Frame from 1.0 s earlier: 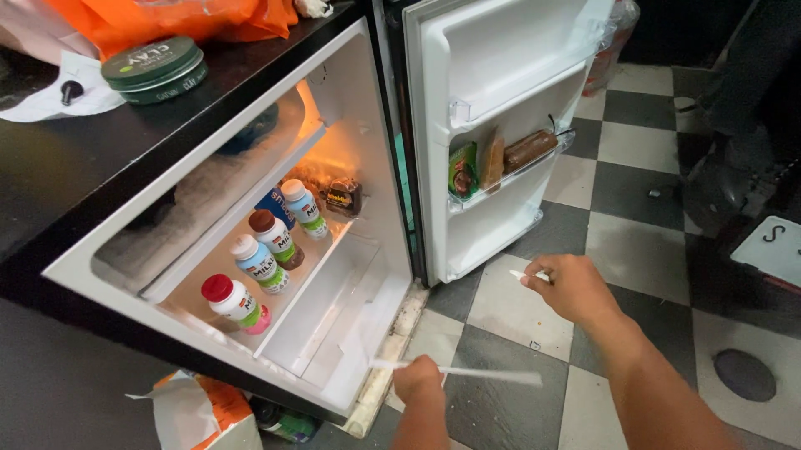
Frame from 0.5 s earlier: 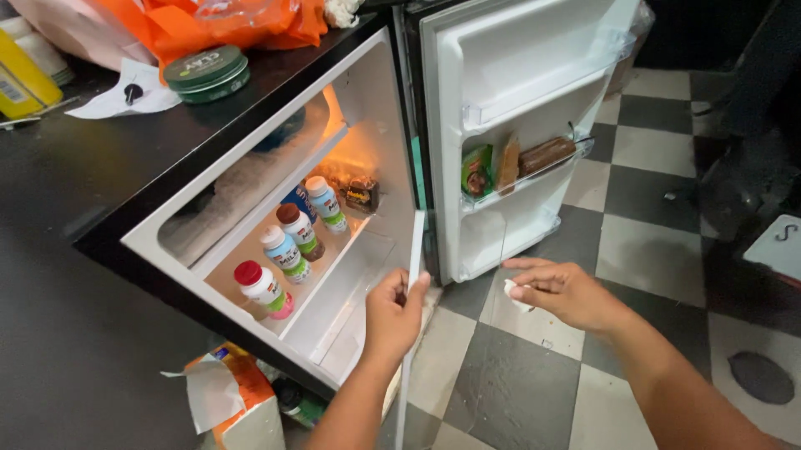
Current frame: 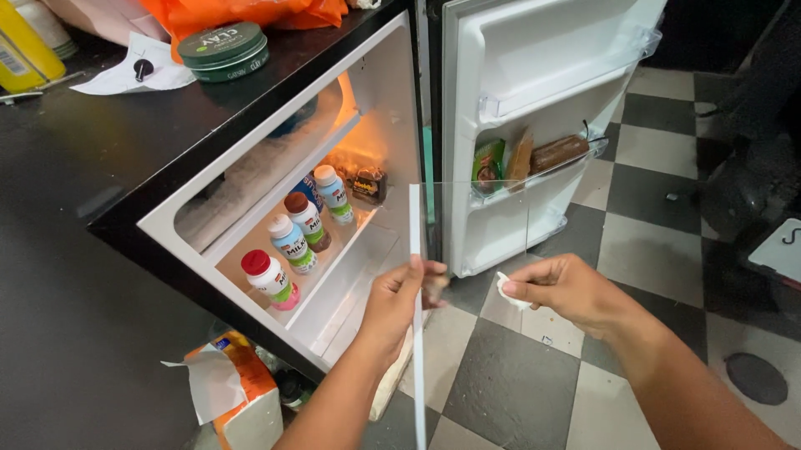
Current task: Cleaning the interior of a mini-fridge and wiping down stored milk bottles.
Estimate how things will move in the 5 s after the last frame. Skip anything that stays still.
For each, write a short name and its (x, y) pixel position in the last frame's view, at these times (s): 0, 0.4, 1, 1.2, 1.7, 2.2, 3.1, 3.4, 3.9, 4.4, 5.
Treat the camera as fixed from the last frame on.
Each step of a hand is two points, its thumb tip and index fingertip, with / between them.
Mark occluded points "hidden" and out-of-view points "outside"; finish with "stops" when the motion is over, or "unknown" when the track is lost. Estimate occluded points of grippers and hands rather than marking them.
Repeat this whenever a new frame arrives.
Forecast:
clear glass shelf with white trim: (473, 319) (478, 316) (476, 304) (478, 307) (484, 315) (482, 316) (489, 327) (498, 333) (491, 343) (461, 321) (457, 300)
small crumpled white tissue: (512, 291) (515, 276) (560, 227) (562, 217) (527, 232) (573, 214) (455, 299) (486, 256) (527, 219) (459, 276) (434, 326)
left hand: (416, 261)/(439, 275) (409, 253)/(454, 265) (426, 260)/(465, 260) (429, 266)/(468, 272) (441, 278)/(475, 291) (442, 284)/(471, 296) (444, 288)/(475, 313) (447, 285)/(487, 316) (464, 315)/(485, 336) (419, 279)/(453, 296) (408, 257)/(448, 270)
right hand: (506, 289)/(504, 290) (513, 272)/(508, 277) (562, 229)/(556, 227) (551, 235)/(565, 214) (533, 249)/(527, 232) (577, 230)/(579, 219) (463, 297)/(460, 289) (486, 264)/(488, 252) (522, 230)/(527, 221) (462, 297)/(462, 278) (449, 352)/(450, 348)

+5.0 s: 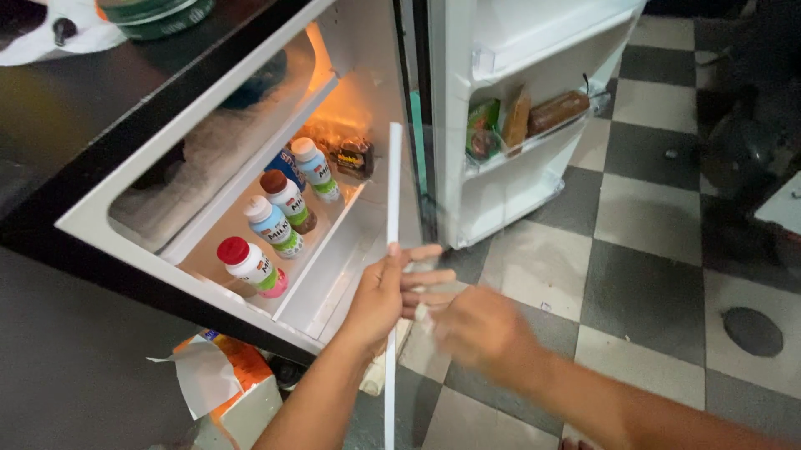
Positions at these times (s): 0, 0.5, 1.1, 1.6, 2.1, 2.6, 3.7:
clear glass shelf with white trim: (448, 288) (422, 237) (424, 247) (454, 261) (452, 239) (420, 265) hidden
small crumpled white tissue: (424, 318) (465, 314) (500, 289) (500, 252) (495, 267) (472, 301) hidden
left hand: (392, 244)/(437, 254) (362, 225)/(410, 220) (356, 228)/(407, 224) (383, 241)/(435, 247) (420, 249)/(371, 232) (428, 272)/(378, 249) outside/(522, 427)
right hand: (441, 344)/(442, 341) (478, 331)/(475, 318) (508, 300)/(505, 284) (509, 258)/(488, 260) (484, 276)/(485, 263) (467, 311)/(472, 291) (593, 338)/(628, 316)

